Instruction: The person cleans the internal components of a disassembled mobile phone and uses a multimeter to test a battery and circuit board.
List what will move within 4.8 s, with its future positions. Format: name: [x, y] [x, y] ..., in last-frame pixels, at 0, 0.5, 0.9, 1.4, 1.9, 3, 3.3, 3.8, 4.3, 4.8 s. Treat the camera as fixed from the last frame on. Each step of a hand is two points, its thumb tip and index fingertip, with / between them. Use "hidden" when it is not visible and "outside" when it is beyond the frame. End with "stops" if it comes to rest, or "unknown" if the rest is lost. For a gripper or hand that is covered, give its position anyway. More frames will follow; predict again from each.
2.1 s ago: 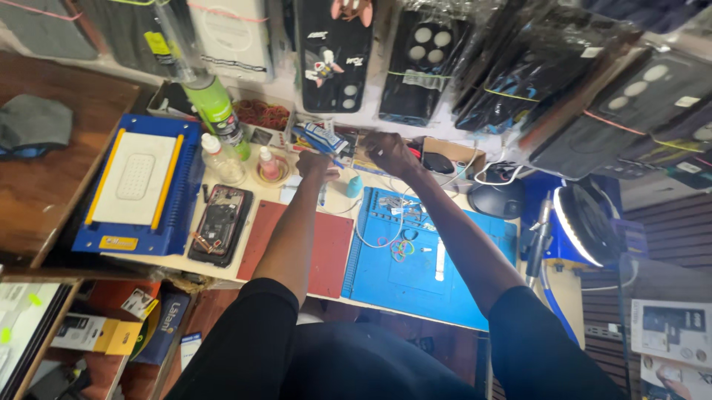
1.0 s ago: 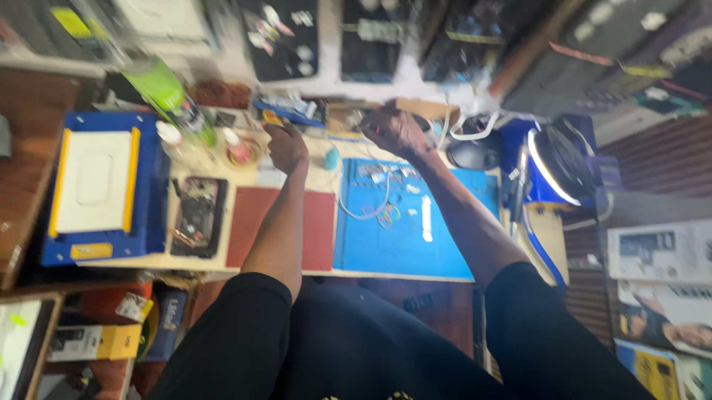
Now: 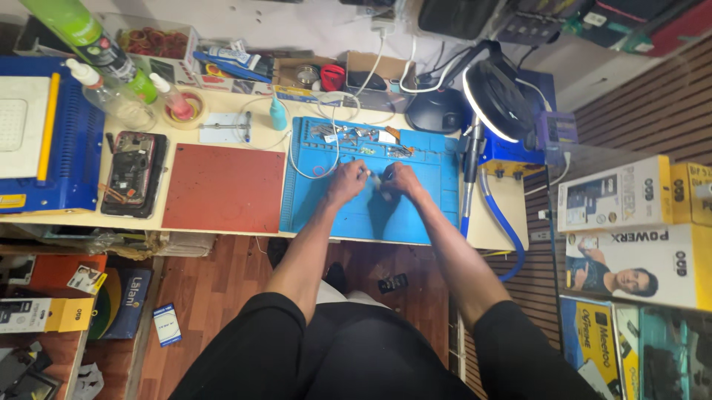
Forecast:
flat white strip: [386, 191] [327, 118] [279, 59] stops
bunch of coloured rubber bands: [342, 170] [342, 170] [342, 170] hidden hidden hidden hidden hidden [317, 176] [304, 176]
white charging cable: [313, 177] [313, 172] [311, 157] [308, 171] [308, 173] [320, 171] [314, 166] stops
left hand: [370, 173]/[365, 170] [298, 154]/[299, 164] [316, 176]/[325, 171] [362, 167]/[366, 165] [371, 157]/[370, 156] [320, 169]/[321, 161] [318, 176]/[319, 176] [315, 160]/[336, 165] [315, 162]/[320, 172] [301, 157]/[308, 170]
right hand: [378, 185]/[383, 178] [282, 89]/[274, 82] [248, 96]/[236, 85] [390, 174]/[387, 175] [379, 161]/[376, 153] [337, 185]/[329, 175] [340, 185]/[338, 174] [345, 152]/[343, 145] [355, 152]/[350, 147] [355, 133]/[359, 124]

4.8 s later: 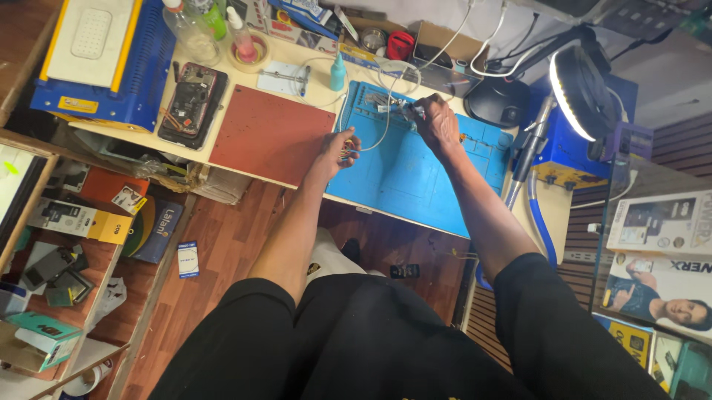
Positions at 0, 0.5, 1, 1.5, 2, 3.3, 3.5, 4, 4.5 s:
bunch of coloured rubber bands: [348, 149] [315, 51] hidden hidden hidden hidden hidden hidden hidden
left hand: [352, 129]/[356, 143] [300, 35]/[314, 41] outside outside [288, 66]/[287, 73] outside outside outside [32, 384]/[33, 383]
right hand: [413, 114]/[419, 105] [338, 28]/[337, 29] outside outside [294, 63]/[294, 69] outside outside outside [76, 353]/[78, 354]

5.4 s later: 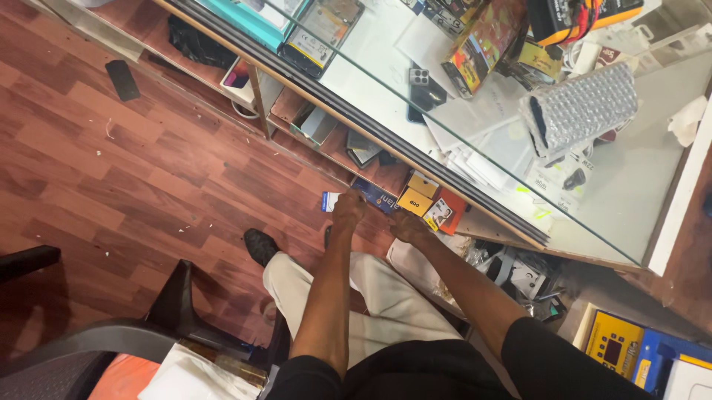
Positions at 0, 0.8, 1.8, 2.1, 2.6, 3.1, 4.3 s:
small crumpled grey rag: hidden hidden hidden hidden [383, 97] [424, 115] outside
open teal cardboard box: [371, 159] [371, 159] [363, 116] [349, 106] [357, 95] stops
left hand: [362, 199]/[362, 197] [359, 196]/[358, 188] [355, 121]/[341, 103] [348, 117]/[338, 108] [379, 74]/[382, 96] [411, 114]/[414, 126] outside
right hand: [390, 226]/[389, 214] [395, 183]/[404, 173] [370, 104]/[371, 103] [376, 96]/[376, 93] [391, 97]/[389, 96] [430, 128]/[420, 118] outside

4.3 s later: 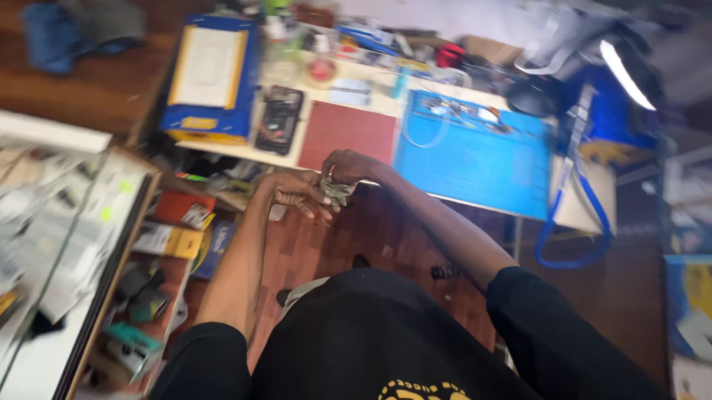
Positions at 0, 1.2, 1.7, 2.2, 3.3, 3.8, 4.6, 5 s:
small crumpled grey rag: [335, 190] [549, 179] [552, 152] [528, 135] [542, 153] [478, 133] [522, 149] [473, 130]
left hand: [326, 200]/[334, 200] [458, 145]/[459, 118] [444, 147]/[455, 122] [435, 149]/[443, 111] [432, 130]/[442, 111] [430, 130]/[440, 111] stops
right hand: [337, 179]/[325, 177] [547, 179]/[557, 174] [551, 153]/[557, 147] [531, 136]/[535, 129] [542, 153]/[550, 152] [474, 136]/[479, 128] [522, 145]/[529, 146] [473, 126]/[475, 127]

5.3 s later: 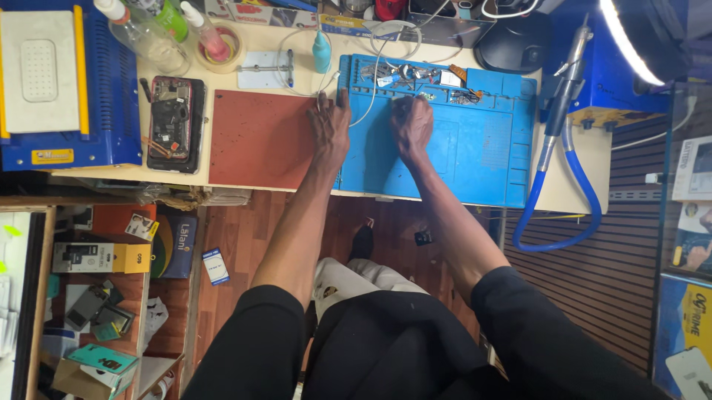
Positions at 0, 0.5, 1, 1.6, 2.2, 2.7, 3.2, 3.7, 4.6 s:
small crumpled grey rag: [397, 106] [384, 106] [377, 102] [373, 107] [356, 149] [360, 177] [432, 181] [429, 182] [374, 158]
left hand: [336, 127]/[341, 90] [338, 124]/[342, 89] [338, 126]/[352, 100] [339, 127]/[348, 91] [335, 125]/[340, 88] stops
right hand: [396, 104]/[399, 104] [382, 106]/[382, 103] [373, 103]/[373, 99] [369, 113]/[364, 106] [359, 156]/[350, 153] [370, 177]/[359, 175] [431, 174]/[421, 170] [424, 171]/[427, 171] [378, 158]/[370, 154]

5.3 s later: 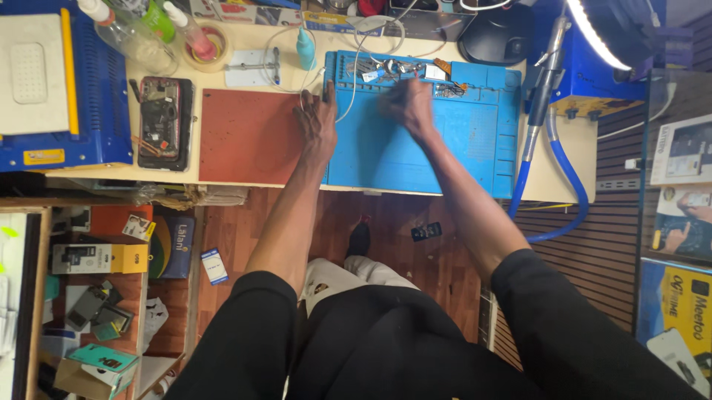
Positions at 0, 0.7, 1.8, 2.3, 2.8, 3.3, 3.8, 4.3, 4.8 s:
small crumpled grey rag: [390, 103] [362, 103] [448, 95] [410, 102] [438, 106] [446, 110] [443, 130] [347, 207] [351, 156]
left hand: [323, 120]/[326, 80] [327, 124]/[330, 84] [326, 113]/[326, 81] [327, 115]/[327, 78] [325, 114]/[324, 78] [329, 121]/[329, 85] [326, 143]/[329, 116] [307, 170]/[312, 152] [313, 171]/[320, 152]
right hand: [386, 101]/[394, 92] [370, 111]/[358, 98] [462, 96]/[456, 96] [412, 112]/[411, 107] [442, 119]/[436, 112] [447, 116]/[443, 112] [442, 126]/[445, 123] [369, 188]/[356, 182] [366, 171]/[357, 165]

